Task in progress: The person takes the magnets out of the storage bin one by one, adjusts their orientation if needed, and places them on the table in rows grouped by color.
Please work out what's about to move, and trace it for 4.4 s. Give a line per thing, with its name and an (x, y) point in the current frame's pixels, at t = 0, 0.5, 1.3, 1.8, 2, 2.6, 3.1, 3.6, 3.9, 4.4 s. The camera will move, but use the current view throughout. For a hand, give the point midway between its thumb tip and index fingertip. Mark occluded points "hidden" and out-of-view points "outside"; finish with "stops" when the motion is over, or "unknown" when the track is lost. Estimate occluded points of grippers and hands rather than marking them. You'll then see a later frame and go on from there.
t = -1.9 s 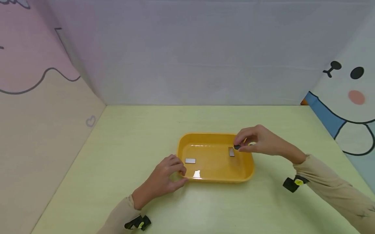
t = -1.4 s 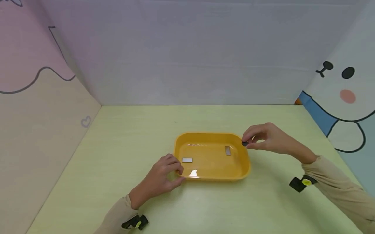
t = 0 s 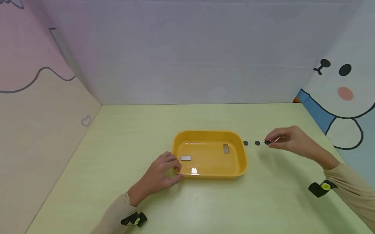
round black magnet: (268, 142) (276, 140) (282, 142) (283, 146) stops
right hand: (266, 144) (275, 142) (280, 144) (281, 147) (281, 148) (280, 147) (280, 146) (277, 143) (273, 140) (263, 137)

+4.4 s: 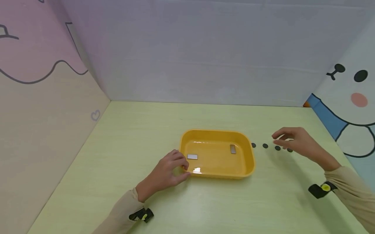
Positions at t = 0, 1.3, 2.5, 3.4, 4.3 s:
right hand: (271, 140) (252, 136) (238, 138) (227, 140) (213, 141)

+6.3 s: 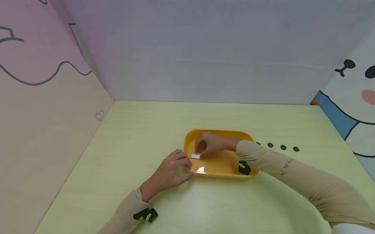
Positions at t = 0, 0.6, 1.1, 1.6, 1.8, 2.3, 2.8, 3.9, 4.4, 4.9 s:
rectangular silver magnet: (196, 156) (195, 157) (195, 156) (195, 156) (195, 155) (196, 155) (197, 157) (204, 149) (209, 148) (216, 150)
right hand: (197, 155) (195, 157) (196, 157) (195, 155) (195, 154) (195, 156) (196, 156) (203, 149) (210, 149) (216, 152)

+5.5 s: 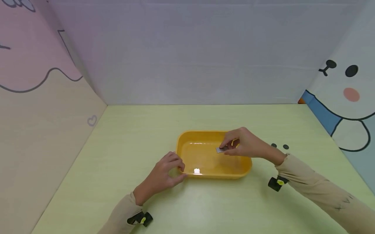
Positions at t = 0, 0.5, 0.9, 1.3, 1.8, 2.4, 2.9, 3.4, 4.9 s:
rectangular silver magnet: (220, 150) (233, 152) (241, 152) (245, 152) (252, 150) (256, 149) (258, 150) (257, 151) (255, 159)
right hand: (221, 152) (234, 155) (242, 155) (246, 155) (253, 152) (258, 153) (259, 153) (258, 153) (253, 160)

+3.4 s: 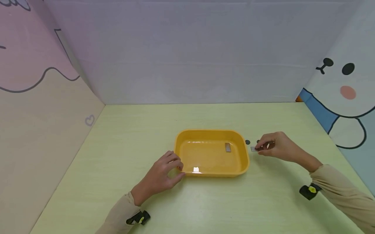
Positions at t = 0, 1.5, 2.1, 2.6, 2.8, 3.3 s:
rectangular silver magnet: (255, 149) (253, 157) stops
right hand: (256, 152) (251, 158) stops

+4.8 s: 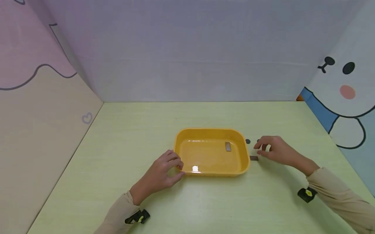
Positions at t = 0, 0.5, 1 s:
right hand: (255, 152) (255, 147) (250, 144)

